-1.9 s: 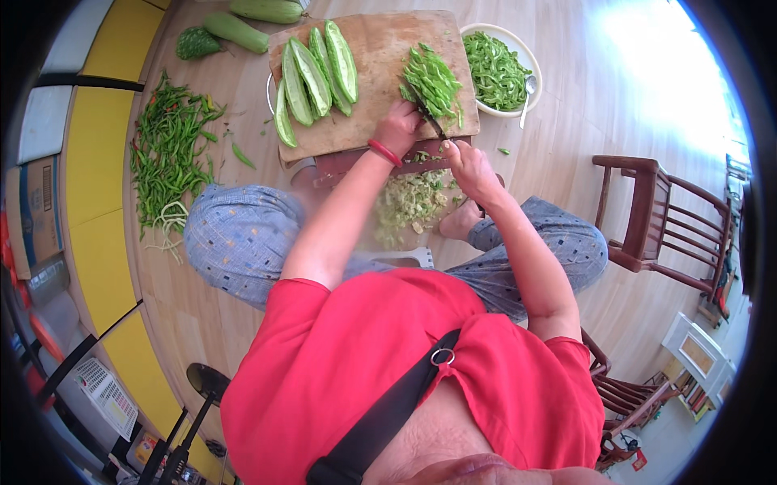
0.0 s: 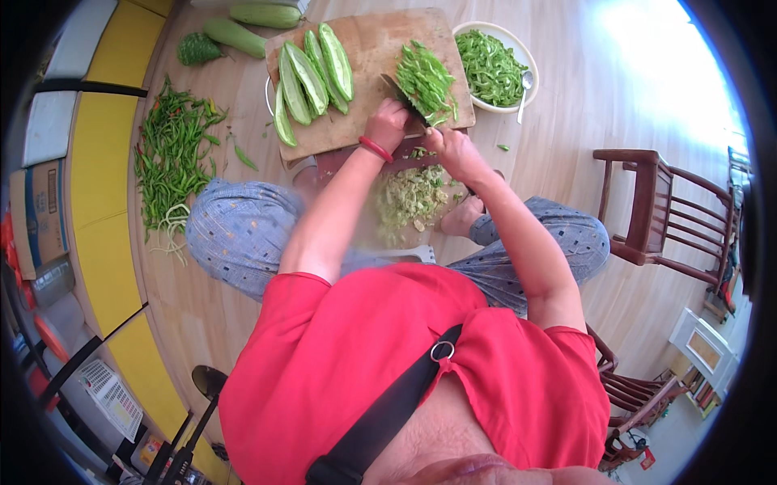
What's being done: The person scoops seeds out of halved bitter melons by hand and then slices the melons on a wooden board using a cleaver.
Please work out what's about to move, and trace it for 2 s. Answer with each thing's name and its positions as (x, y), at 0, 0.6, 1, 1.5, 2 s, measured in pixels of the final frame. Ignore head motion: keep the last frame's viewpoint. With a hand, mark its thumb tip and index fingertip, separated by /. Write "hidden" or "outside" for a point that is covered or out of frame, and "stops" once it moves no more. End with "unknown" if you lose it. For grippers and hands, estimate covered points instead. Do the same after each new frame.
black-handled cleaver: (410, 104) (485, 87) (499, 95) (521, 115) (524, 125)
left hand: (404, 116)/(406, 116) (267, 121)/(275, 130) (399, 151)/(395, 137) (446, 139)/(442, 134) (461, 130)/(462, 129)
right hand: (432, 134)/(435, 139) (485, 115)/(488, 128) (493, 120)/(497, 130) (506, 136)/(507, 145) (509, 138)/(510, 145)

